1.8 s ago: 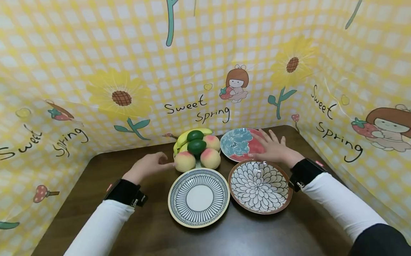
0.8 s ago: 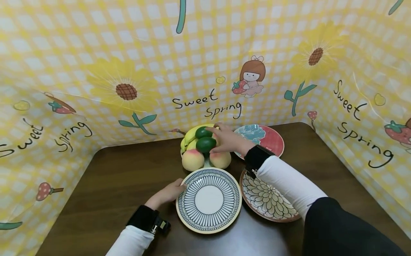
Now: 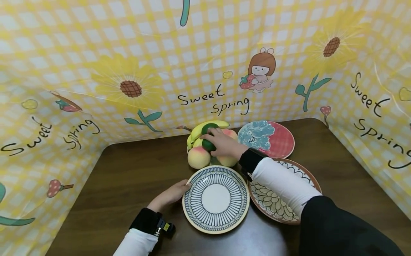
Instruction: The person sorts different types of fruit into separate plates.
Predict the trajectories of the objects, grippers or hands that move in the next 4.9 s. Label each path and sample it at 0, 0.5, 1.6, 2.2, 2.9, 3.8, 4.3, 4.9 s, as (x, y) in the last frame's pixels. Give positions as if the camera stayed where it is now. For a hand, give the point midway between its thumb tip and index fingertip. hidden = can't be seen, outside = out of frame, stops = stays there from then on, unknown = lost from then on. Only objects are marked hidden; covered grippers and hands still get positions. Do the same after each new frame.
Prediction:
green avocado: (209, 144) (211, 143) (210, 146) (207, 164) (209, 191) (213, 201) stops
right hand: (199, 145) (201, 142) (201, 148) (198, 166) (200, 193) (205, 204) stops

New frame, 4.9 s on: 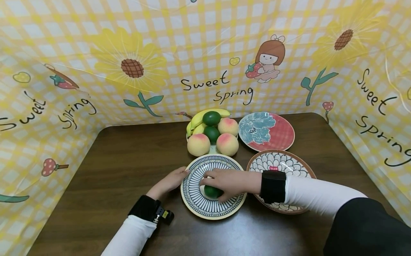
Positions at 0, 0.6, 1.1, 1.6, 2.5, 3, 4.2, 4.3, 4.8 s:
right hand: (202, 191) (196, 123) (193, 115) (194, 122) (197, 120) (198, 118) (199, 114) (199, 115) (195, 120)

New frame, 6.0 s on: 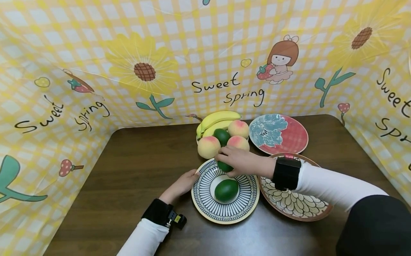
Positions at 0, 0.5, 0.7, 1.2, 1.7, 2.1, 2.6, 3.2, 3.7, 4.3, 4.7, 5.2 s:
green avocado: (225, 165) (232, 173) (232, 176) (232, 178) (239, 176) stops
right hand: (215, 167) (220, 175) (221, 179) (219, 180) (216, 176) (208, 129) (211, 134) (210, 139) (208, 138) (208, 136) (209, 131) (211, 130)

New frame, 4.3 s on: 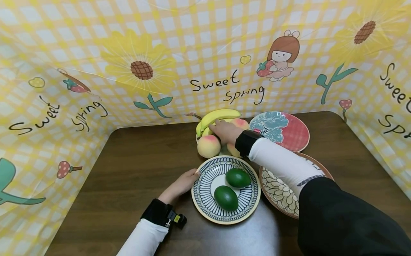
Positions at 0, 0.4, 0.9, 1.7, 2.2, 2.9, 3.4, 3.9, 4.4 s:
green avocado: (218, 135) (217, 130) (219, 128) (212, 189) (215, 207) (217, 208) (216, 207) (217, 208) (220, 206)
right hand: (208, 135) (208, 130) (210, 129) (206, 193) (211, 214) (214, 211) (212, 210) (211, 211) (222, 205)

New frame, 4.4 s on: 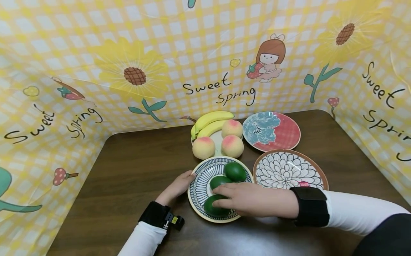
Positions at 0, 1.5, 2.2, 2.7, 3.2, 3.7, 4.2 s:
left hand: (191, 174) (190, 173) (186, 172) (188, 142) (199, 139) (203, 142) (205, 144)
right hand: (217, 204) (308, 167) (307, 171) (306, 170) stops

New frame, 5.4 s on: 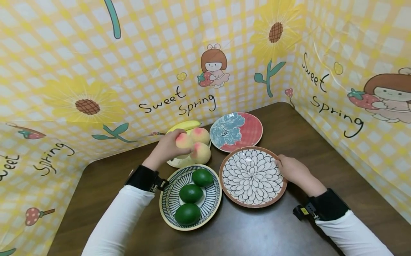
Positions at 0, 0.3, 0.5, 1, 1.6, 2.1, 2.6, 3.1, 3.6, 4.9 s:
yellow-pink peach: (184, 143) (206, 139) (222, 137) (256, 142) (266, 157) (264, 160) (264, 161) (259, 163) stops
left hand: (183, 140) (206, 137) (222, 136) (255, 140) (264, 155) (261, 158) (261, 160) (248, 144) (204, 145) (202, 150)

